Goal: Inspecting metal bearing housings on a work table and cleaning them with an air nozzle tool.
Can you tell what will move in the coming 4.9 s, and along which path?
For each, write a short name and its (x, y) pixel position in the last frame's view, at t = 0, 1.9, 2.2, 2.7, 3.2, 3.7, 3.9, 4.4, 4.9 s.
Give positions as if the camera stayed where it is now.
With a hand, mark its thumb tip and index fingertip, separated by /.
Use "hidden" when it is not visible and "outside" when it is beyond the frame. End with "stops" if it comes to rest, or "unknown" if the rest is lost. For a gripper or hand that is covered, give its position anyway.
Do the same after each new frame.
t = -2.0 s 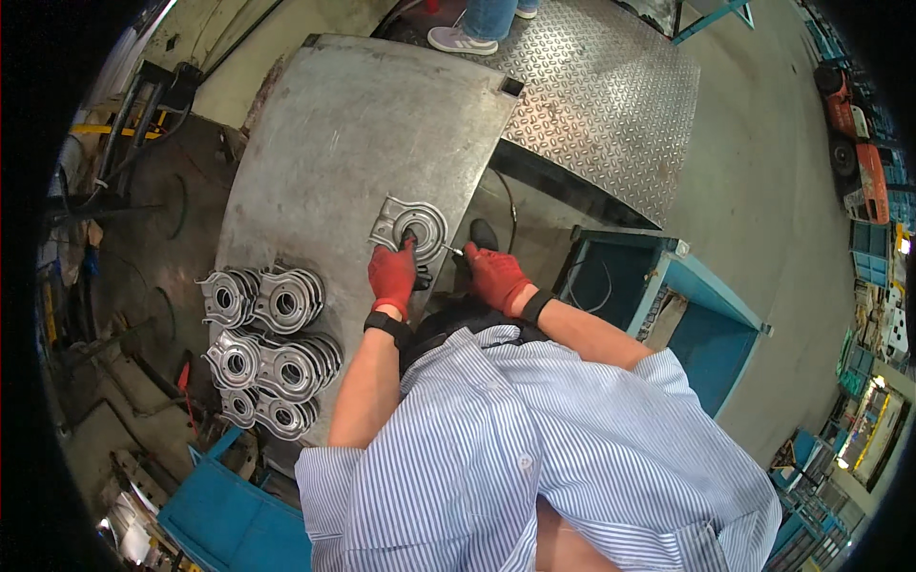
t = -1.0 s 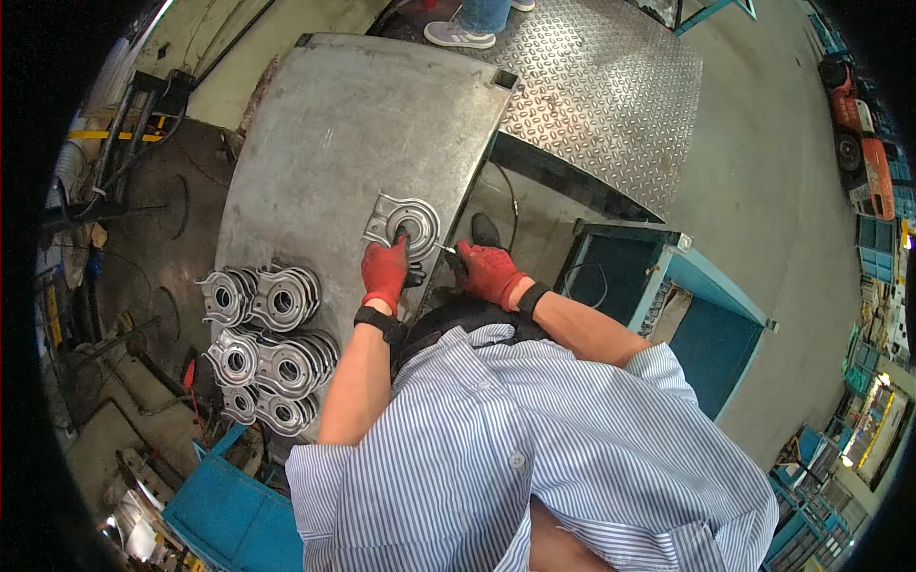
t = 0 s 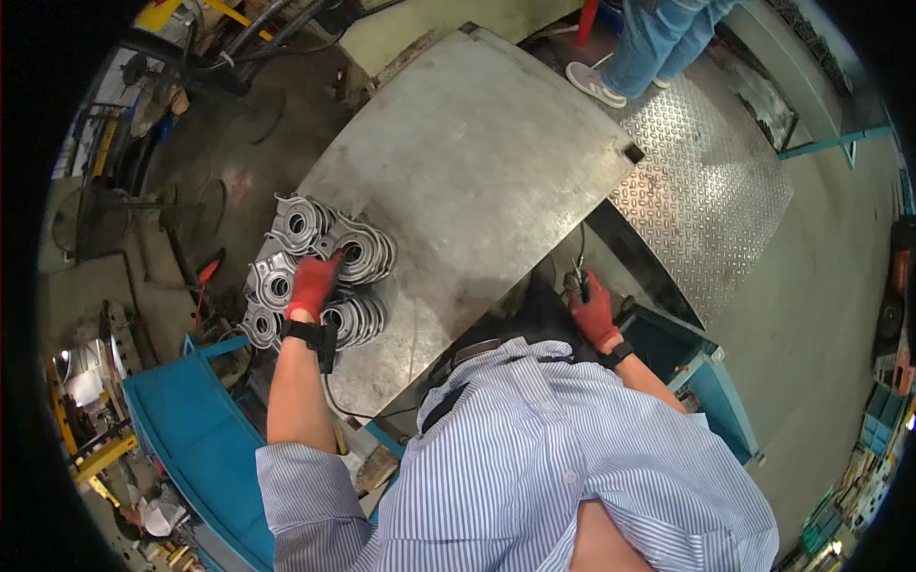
air nozzle tool: (578, 283) (645, 280) (661, 283) (663, 288) (659, 299) (664, 296) (661, 301) (662, 299) (663, 310)
left hand: (344, 253)/(329, 260) outside outside outside outside outside outside outside outside
right hand: (570, 290)/(584, 271) (636, 283)/(647, 273) (654, 280)/(664, 278) (658, 295)/(671, 293) (650, 305)/(667, 304) (655, 299)/(660, 301) (652, 302)/(656, 304) (648, 303)/(655, 303) (654, 314)/(659, 313)

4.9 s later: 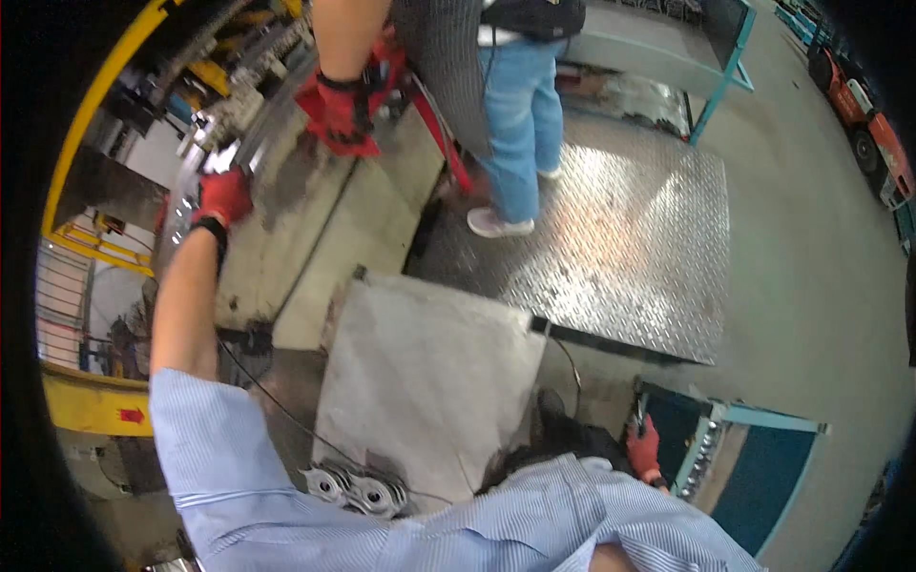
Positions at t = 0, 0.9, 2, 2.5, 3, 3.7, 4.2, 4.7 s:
air nozzle tool: (638, 416) (635, 404) (602, 428) (594, 454) (529, 492) (509, 482) stops
metal bearing housing: (225, 167) (237, 254) (411, 413) (404, 425) (454, 484) (464, 471) stops
metal bearing housing: hidden (247, 265) (412, 426) stops
metal bearing housing: hidden (250, 282) (416, 433) stops
left hand: (240, 196)/(236, 180) (194, 277)/(209, 263) (421, 447)/(426, 452) (400, 433)/(403, 437) (458, 486)/(468, 494) (462, 470)/(458, 480) stops
right hand: (631, 425)/(637, 419) (631, 408)/(636, 398) (595, 433)/(603, 423) (586, 461)/(594, 443) (529, 501)/(531, 484) (512, 493)/(511, 475) stops

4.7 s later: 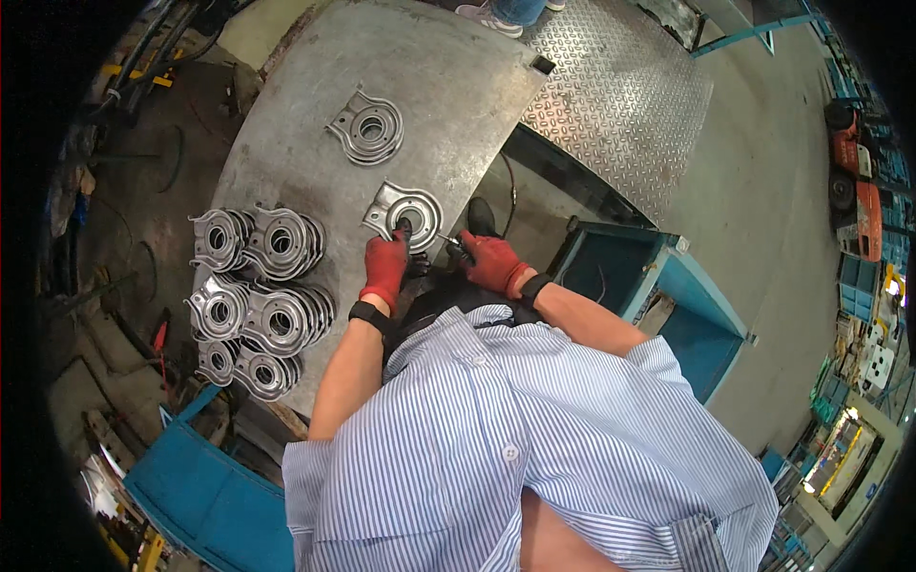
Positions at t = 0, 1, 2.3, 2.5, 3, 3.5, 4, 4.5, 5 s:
air nozzle tool: (459, 247) (500, 226) (514, 228) (518, 229) (542, 219) (556, 208) (496, 232) (469, 254) (468, 250)
metal bearing housing: (406, 219) (351, 237) (253, 382) (245, 376) stops
metal bearing housing: (369, 127) (369, 127) (369, 127) (369, 127) (369, 127) (362, 134) (404, 215) (412, 226) (413, 226)
left hand: (400, 226)/(386, 245) (341, 248)/(344, 262) (249, 379)/(249, 393) (226, 389)/(226, 404) (352, 148)/(329, 156) (341, 140)/(331, 146) (384, 229)/(372, 242) (402, 233)/(385, 242) (400, 233)/(385, 236)
right hand: (464, 266)/(463, 238) (492, 235)/(499, 209) (502, 239)/(506, 215) (509, 241)/(515, 216) (534, 224)/(543, 203) (550, 215)/(558, 198) (501, 245)/(499, 218) (473, 266)/(472, 246) (469, 267)/(470, 243)

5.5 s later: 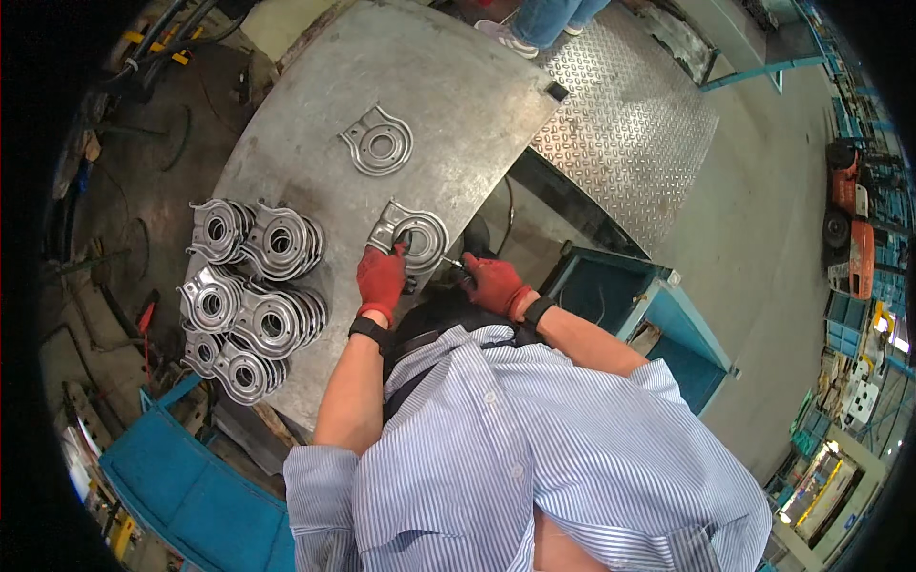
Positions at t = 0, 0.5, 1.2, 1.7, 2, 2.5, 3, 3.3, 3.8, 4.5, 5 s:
air nozzle tool: (465, 269) (467, 268) (507, 239) (503, 250) (511, 253) (529, 240) (513, 239) (475, 248) (465, 241) stops
metal bearing housing: (412, 239) (416, 236) (411, 238) (239, 373) stops
metal bearing housing: (378, 143) (378, 143) (378, 143) (378, 143) (378, 143) (378, 143) (410, 186) (418, 198) stops
left hand: (401, 243)/(388, 244) (404, 241)/(389, 241) (397, 248)/(379, 252) (224, 384)/(217, 388) (218, 377)/(202, 382) (364, 170)/(342, 169) (399, 205)/(383, 210) (415, 211)/(382, 223) (418, 211)/(388, 215) stops
right hand: (462, 285)/(467, 261) (467, 281)/(465, 254) (497, 245)/(502, 229) (496, 261)/(499, 236) (501, 268)/(506, 242) (521, 247)/(528, 227) (512, 256)/(516, 225) (477, 260)/(481, 240) (467, 254)/(474, 237) stops

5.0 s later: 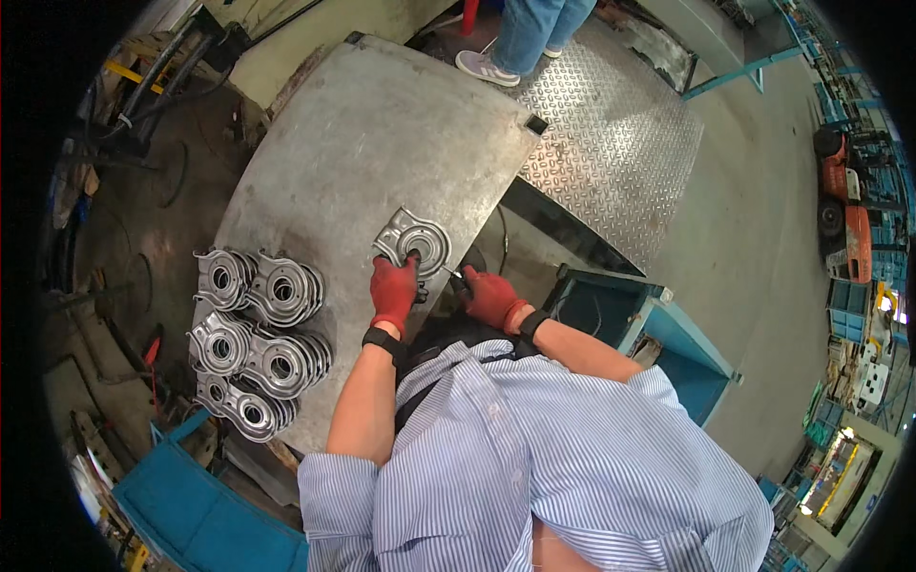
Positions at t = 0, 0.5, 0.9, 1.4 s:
air nozzle tool: (459, 282) (460, 283) (466, 283) (503, 255)
right hand: (462, 297)/(466, 279) (462, 298)/(467, 277) (466, 294)/(470, 273) (495, 266)/(499, 253)

